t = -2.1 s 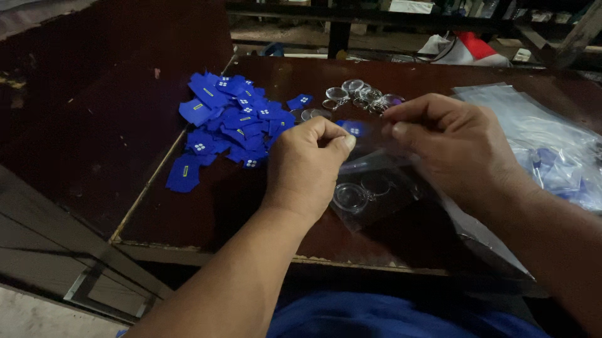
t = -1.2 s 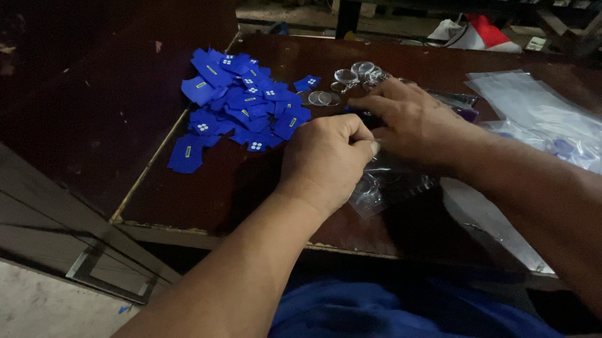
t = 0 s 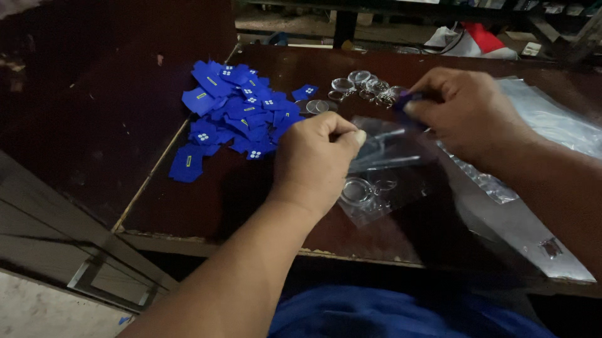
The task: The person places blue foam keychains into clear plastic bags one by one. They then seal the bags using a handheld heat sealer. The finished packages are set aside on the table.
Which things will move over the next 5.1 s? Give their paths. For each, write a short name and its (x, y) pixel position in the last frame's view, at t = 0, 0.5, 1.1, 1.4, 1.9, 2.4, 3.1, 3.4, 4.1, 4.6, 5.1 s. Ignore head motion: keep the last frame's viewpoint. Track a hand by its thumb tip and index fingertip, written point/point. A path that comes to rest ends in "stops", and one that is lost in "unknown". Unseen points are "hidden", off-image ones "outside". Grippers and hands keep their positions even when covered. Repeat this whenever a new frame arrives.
blue foam piece with white dots: (408, 102) (432, 84) (421, 112) (430, 106) (428, 114) (430, 113) (448, 103) (431, 110) (426, 117) stops
left hand: (361, 135)/(359, 145) (359, 129)/(358, 143) (359, 126)/(359, 142) (364, 132)/(364, 146) (363, 133)/(363, 148) (364, 135)/(366, 145) (364, 135)/(368, 145) (368, 140)/(368, 143) (348, 127)/(353, 126) (347, 124)/(353, 135) (347, 125)/(351, 133)
right hand: (411, 106)/(404, 106) (424, 90)/(419, 94) (412, 113)/(407, 122) (424, 108)/(411, 116) (415, 122)/(413, 121) (417, 125)/(416, 122) (435, 111)/(424, 114) (415, 125)/(411, 119) (410, 135)/(404, 134) (415, 127)/(402, 126) (426, 119)/(418, 131)

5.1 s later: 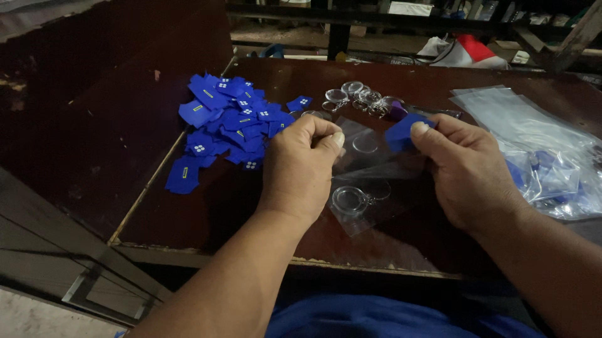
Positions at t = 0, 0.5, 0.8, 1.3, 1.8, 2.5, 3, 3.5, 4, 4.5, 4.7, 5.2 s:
clear plastic bag with key ring: (372, 175) (370, 175) (370, 174) (369, 172) (345, 157) (336, 147) (339, 149) (338, 147) (343, 150) (347, 156) (343, 159) (335, 148)
blue foam piece with white dots: (407, 131) (385, 146) (376, 149) (324, 219) (324, 219) (324, 219) (322, 220) (337, 230) (380, 229) (370, 228) (361, 227) (401, 177)
left hand: (338, 136)/(343, 144) (342, 139)/(344, 143) (337, 139)/(342, 141) (334, 134)/(336, 135) (308, 123)/(310, 123) (297, 117)/(297, 120) (304, 121)/(307, 124) (300, 120)/(302, 122) (295, 117)/(296, 121) (306, 122)/(306, 124) (316, 124)/(313, 123) (296, 121)/(301, 121)
right hand: (414, 129)/(407, 141) (396, 138)/(380, 146) (411, 131)/(395, 123) (394, 140)/(380, 136) (360, 190)/(355, 162) (344, 220)/(339, 208) (336, 198)/(344, 195) (364, 219)/(332, 211) (412, 220)/(385, 206) (395, 212)/(397, 208) (377, 218)/(399, 207) (421, 169)/(422, 188)

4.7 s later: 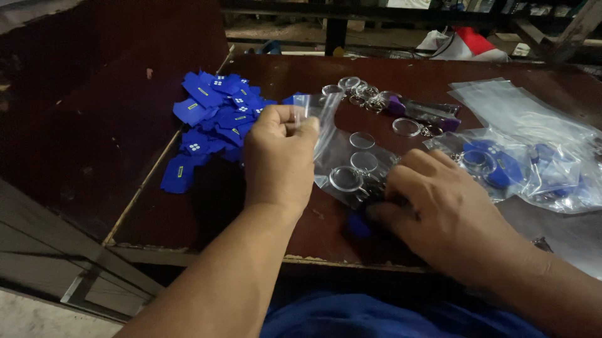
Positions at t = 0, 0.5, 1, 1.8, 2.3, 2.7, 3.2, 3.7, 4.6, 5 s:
clear plastic bag with key ring: (340, 155) (332, 143) (338, 149) (341, 153) (350, 161) (358, 160) stops
blue foam piece with white dots: (359, 223) (399, 172) (380, 166) (390, 166) (420, 92) (373, 77) (382, 90) (394, 97) (371, 92) (370, 94)
left hand: (312, 120)/(309, 119) (292, 117)/(296, 117) (299, 118)/(303, 119) (307, 124)/(318, 120) (326, 129)/(334, 134) (335, 131)/(338, 138) (339, 131)/(341, 135) (335, 125)/(338, 126) (344, 134)/(344, 132) (338, 130)/(342, 129)
right hand: (375, 214)/(398, 202) (420, 163)/(421, 183) (397, 153)/(395, 153) (405, 157)/(387, 150) (435, 96)/(435, 96) (387, 79)/(396, 88) (403, 90)/(401, 91) (408, 97)/(410, 99) (384, 103)/(384, 105) (380, 114)/(373, 108)

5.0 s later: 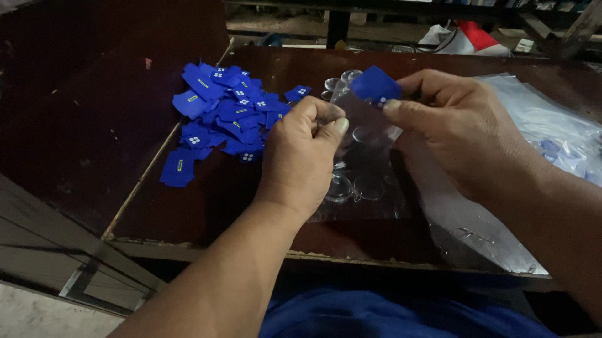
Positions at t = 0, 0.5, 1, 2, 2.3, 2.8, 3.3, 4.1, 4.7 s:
clear plastic bag with key ring: (362, 154) (363, 154) (358, 138) (383, 96) (376, 92) (392, 80) (394, 94) (394, 97) (361, 131)
blue foam piece with white dots: (375, 86) (370, 107) (374, 85) (370, 91) (365, 88) (379, 80) (371, 117) (371, 120) (356, 158)
blue foam piece with yellow label: (179, 167) (179, 167) (179, 167) (179, 167) (179, 167) (179, 167) hidden hidden (341, 119)
left hand: (342, 123)/(346, 122) (342, 126)/(347, 126) (315, 92)/(337, 113) (338, 143)/(343, 120) (342, 140)/(347, 122) (267, 128)/(279, 103) (206, 159)/(189, 174) (190, 137)/(183, 144) (338, 135)/(325, 127)
right hand: (386, 107)/(378, 100) (381, 96)/(362, 85) (393, 80)/(390, 84) (421, 17)/(418, 6) (416, 77)/(416, 72) (422, 100)/(419, 97) (411, 119)/(409, 121) (410, 122)/(407, 122) (401, 132)/(389, 130)

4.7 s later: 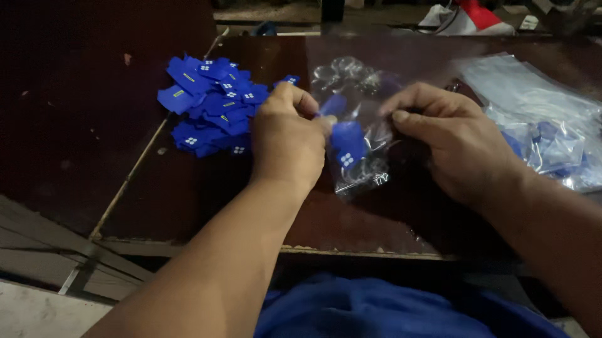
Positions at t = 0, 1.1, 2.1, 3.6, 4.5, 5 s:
clear plastic bag with key ring: (353, 117) (353, 150) stops
blue foam piece with white dots: (348, 146) (323, 179) stops
blue foam piece with yellow label: (331, 106) (373, 141) (427, 69) (372, 53) (375, 60) (365, 107)
left hand: (330, 122)/(316, 115) (324, 109)/(332, 117) (321, 111)/(326, 114) (329, 111)/(327, 118) (326, 112)/(328, 117) (324, 109)/(329, 121)
right hand: (393, 117)/(381, 115) (388, 119)/(383, 128) (431, 76)/(444, 62) (390, 60)/(391, 62) (394, 68)/(396, 66) (387, 83)/(381, 75)

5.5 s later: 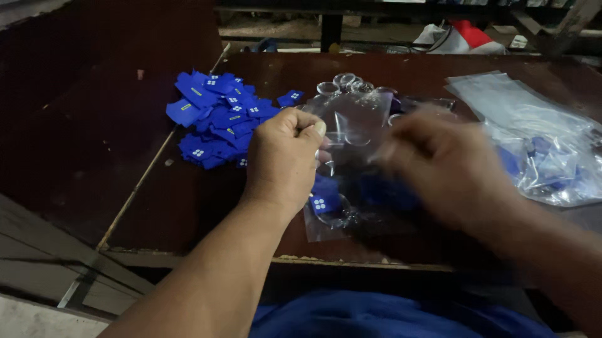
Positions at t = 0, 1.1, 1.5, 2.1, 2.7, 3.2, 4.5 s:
clear plastic bag with key ring: (350, 167) (351, 168) (353, 168) (354, 169) (353, 168) (354, 169) (371, 103)
blue foam piece with white dots: (324, 195) (325, 196) (327, 195) (327, 197) (327, 197) (326, 197) (346, 154)
blue foam piece with yellow label: (388, 191) (403, 53) (377, 77) (376, 90) (368, 108) (360, 124) (364, 121)
left hand: (319, 129)/(326, 135) (323, 126)/(330, 137) (327, 126)/(333, 136) (327, 126)/(334, 134) (334, 131)/(339, 136) (329, 129)/(333, 133) (340, 151)/(336, 141)
right hand: (386, 153)/(383, 151) (415, 52)/(417, 61) (398, 77)/(398, 84) (399, 86)/(394, 96) (384, 90)/(381, 101) (375, 118)/(356, 96) (398, 132)/(398, 126)

